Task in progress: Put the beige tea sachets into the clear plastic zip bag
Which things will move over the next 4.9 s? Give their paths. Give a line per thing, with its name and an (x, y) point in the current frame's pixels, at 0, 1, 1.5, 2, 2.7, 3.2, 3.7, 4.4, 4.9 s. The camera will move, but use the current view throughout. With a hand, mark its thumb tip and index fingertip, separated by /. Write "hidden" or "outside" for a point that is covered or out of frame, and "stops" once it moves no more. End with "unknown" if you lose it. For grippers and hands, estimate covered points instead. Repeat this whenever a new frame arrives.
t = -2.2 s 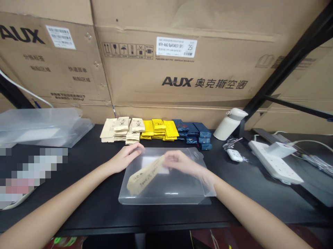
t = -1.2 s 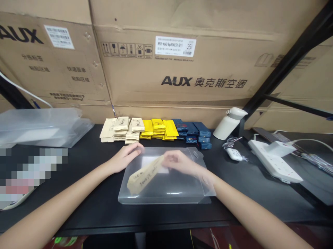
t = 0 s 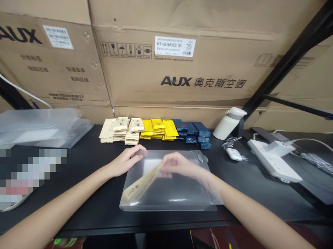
clear plastic bag: (169, 182) (175, 189) stops
left hand: (143, 154)/(146, 155) (150, 161)/(152, 159) stops
right hand: (161, 170)/(161, 170) (157, 176)/(146, 157) (156, 181)/(146, 158) (157, 179)/(148, 161) (157, 177)/(147, 161) (156, 179)/(148, 162) (156, 179)/(148, 162) (157, 179)/(149, 162) (156, 176)/(151, 164)

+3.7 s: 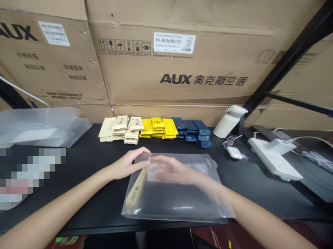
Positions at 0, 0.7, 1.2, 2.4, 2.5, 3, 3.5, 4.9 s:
beige tea sachet: (120, 122) (120, 122) (120, 122) (120, 122) (121, 121) (122, 122) (120, 120) (131, 124)
left hand: (150, 161)/(152, 157) (150, 161)/(152, 157) (149, 160)/(151, 157) (117, 129)/(116, 120) (119, 130)/(117, 122) (120, 130)/(121, 124) (115, 126)/(115, 122) (126, 132)/(122, 129)

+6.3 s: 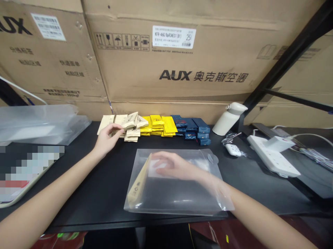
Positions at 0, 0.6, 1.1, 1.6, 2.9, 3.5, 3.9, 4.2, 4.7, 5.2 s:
left hand: (124, 130)/(122, 130) (126, 132)/(124, 132) (126, 132)/(124, 132) (127, 133)/(125, 134) (128, 134)/(127, 134) (131, 140)/(132, 138) stops

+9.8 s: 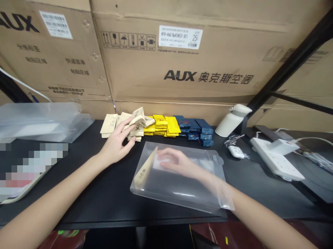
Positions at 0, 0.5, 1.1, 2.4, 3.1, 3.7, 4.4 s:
clear plastic bag: (181, 178) (180, 178) (180, 169) (176, 165) (172, 173) (160, 164) (160, 166)
beige tea sachet: (144, 171) (144, 173) (143, 158) hidden hidden hidden hidden
beige tea sachet: (137, 117) (159, 145) (158, 140) (150, 144) (159, 152) (151, 148) (160, 154)
left hand: (135, 137)/(139, 126) (144, 163)/(151, 161) (151, 160)/(157, 147) (150, 159)/(153, 141) (153, 182)/(163, 149) (148, 163)/(154, 147) (151, 159)/(154, 151)
right hand: (160, 164)/(157, 157) (159, 163)/(153, 148) (165, 148)/(154, 143) (170, 149)/(163, 143) (163, 166)/(153, 155) (192, 134)/(196, 136) (171, 153)/(168, 148)

